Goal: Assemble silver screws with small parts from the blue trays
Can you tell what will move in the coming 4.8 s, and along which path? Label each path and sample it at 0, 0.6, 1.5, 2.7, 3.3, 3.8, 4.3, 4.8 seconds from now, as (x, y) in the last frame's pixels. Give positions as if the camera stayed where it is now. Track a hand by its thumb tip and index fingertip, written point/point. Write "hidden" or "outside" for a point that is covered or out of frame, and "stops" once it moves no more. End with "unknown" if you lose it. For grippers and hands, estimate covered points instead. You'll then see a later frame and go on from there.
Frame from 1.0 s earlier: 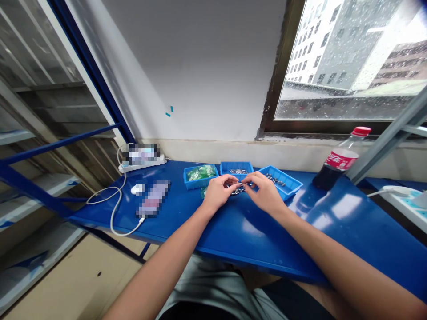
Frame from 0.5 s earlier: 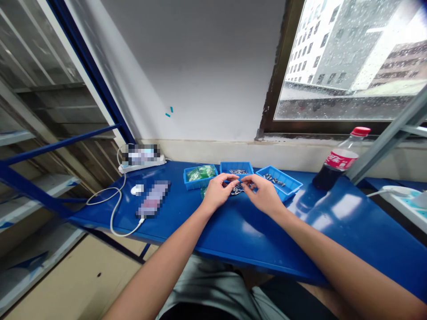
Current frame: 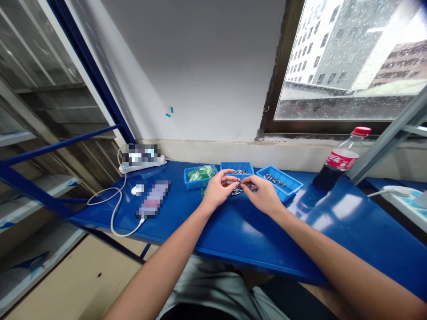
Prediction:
silver screw: (240, 183) (242, 185) (240, 184) (243, 185) (242, 170) hidden hidden hidden
left hand: (239, 184)/(235, 173) (241, 186)/(239, 176) (239, 186)/(237, 171) (243, 185)/(243, 184) (240, 196)/(242, 190) (236, 192)/(240, 190) (236, 189)/(239, 180) (241, 187)/(238, 178)
right hand: (243, 185)/(241, 184) (246, 189)/(243, 188) (242, 186)/(241, 187) (240, 187)/(243, 188) (243, 173)/(243, 183) (242, 182)/(244, 189) (241, 188)/(239, 187) (241, 188)/(241, 185)

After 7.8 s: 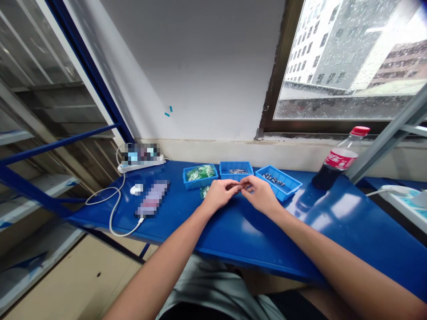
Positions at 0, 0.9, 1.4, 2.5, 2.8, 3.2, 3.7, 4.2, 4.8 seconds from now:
left hand: (241, 188)/(242, 187) (237, 183)/(232, 176) (238, 186)/(240, 174) (228, 180)/(235, 177) (229, 181)/(236, 177) (231, 185)/(238, 180) (239, 190)/(242, 187) (237, 186)/(240, 184) (239, 184)/(242, 188)
right hand: (243, 190)/(240, 186) (240, 184)/(243, 182) (241, 184)/(243, 182) (238, 192)/(229, 189) (238, 190)/(233, 191) (242, 188)/(237, 188) (243, 187)/(239, 184) stops

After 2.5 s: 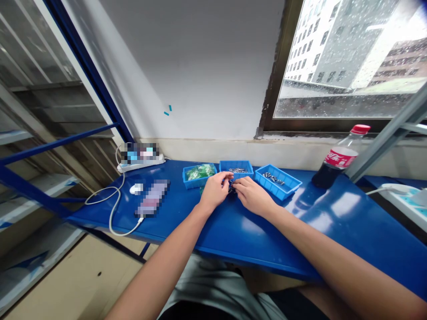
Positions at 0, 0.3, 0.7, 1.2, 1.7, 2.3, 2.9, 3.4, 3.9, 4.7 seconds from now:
left hand: (228, 179)/(234, 176) (229, 180)/(236, 176) (230, 184)/(238, 179) (239, 189)/(242, 186) (236, 185)/(240, 183) (238, 183)/(241, 187) (235, 188)/(239, 186) (238, 183)/(240, 184) (237, 188)/(240, 186) (238, 182)/(234, 179)
right hand: (238, 191)/(229, 189) (238, 189)/(232, 190) (242, 187)/(237, 187) (243, 186)/(239, 183) (240, 185)/(240, 185) (242, 186)/(240, 184) (239, 186)/(240, 185) (243, 185)/(240, 182) (241, 185)/(239, 184) (240, 183)/(244, 180)

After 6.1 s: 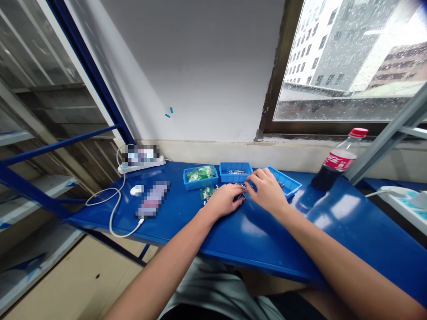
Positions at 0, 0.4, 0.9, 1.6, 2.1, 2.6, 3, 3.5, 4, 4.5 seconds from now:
left hand: (244, 199)/(250, 196) (239, 197)/(240, 199) (238, 192)/(242, 192) (239, 185)/(240, 185) (238, 183)/(240, 180) (240, 184)/(241, 176) (239, 189)/(237, 167) (238, 181)/(236, 168) (240, 183)/(238, 183) (238, 181)/(235, 181)
right hand: (248, 183)/(245, 182) (245, 188)/(241, 190) (245, 186)/(242, 188) (242, 190)/(240, 185) (247, 185)/(243, 182) (243, 188)/(240, 185) (241, 186)/(241, 186) (242, 184)/(241, 188) (240, 186)/(238, 188) (239, 187)/(236, 186)

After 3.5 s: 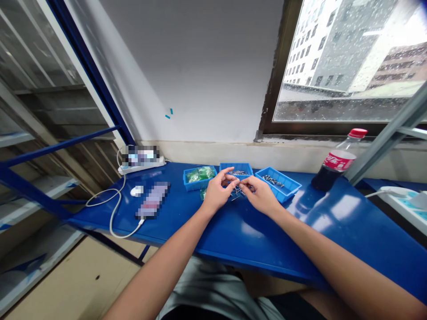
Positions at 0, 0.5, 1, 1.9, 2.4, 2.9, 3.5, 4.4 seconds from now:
left hand: (238, 182)/(235, 169) (240, 184)/(238, 183) (237, 182)/(234, 181) (242, 185)/(243, 182) (239, 194)/(243, 189) (235, 194)/(241, 192) (236, 184)/(237, 180) (241, 186)/(239, 182)
right hand: (241, 185)/(241, 189) (239, 186)/(237, 189) (238, 187)/(236, 186) (241, 185)/(239, 184) (247, 175)/(244, 180) (244, 178)/(244, 187) (241, 185)/(240, 184) (240, 187)/(243, 184)

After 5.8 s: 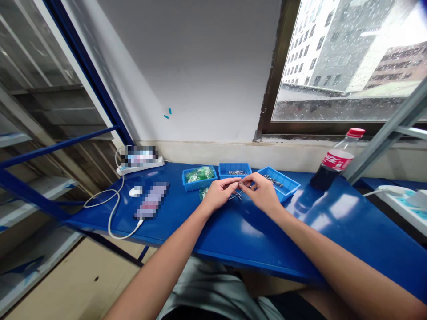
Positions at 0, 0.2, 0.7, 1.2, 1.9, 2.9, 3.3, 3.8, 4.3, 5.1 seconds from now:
silver screw: (239, 182) (237, 183) (236, 185) (237, 184) (242, 170) hidden hidden hidden hidden hidden
left hand: (239, 185)/(242, 180) (238, 183)/(238, 180) (237, 189)/(235, 184) (238, 185)/(231, 175) (229, 178)/(229, 171) (231, 180)/(232, 174) (236, 183)/(238, 179) (237, 186)/(240, 184) (239, 184)/(242, 180) (237, 193)/(242, 177)
right hand: (241, 184)/(242, 184) (237, 188)/(238, 189) (239, 184)/(238, 187) (240, 188)/(237, 188) (245, 173)/(245, 177) (245, 189)/(239, 191) (242, 184)/(241, 184) (241, 187)/(238, 187) (242, 185)/(240, 182) (240, 190)/(240, 190)

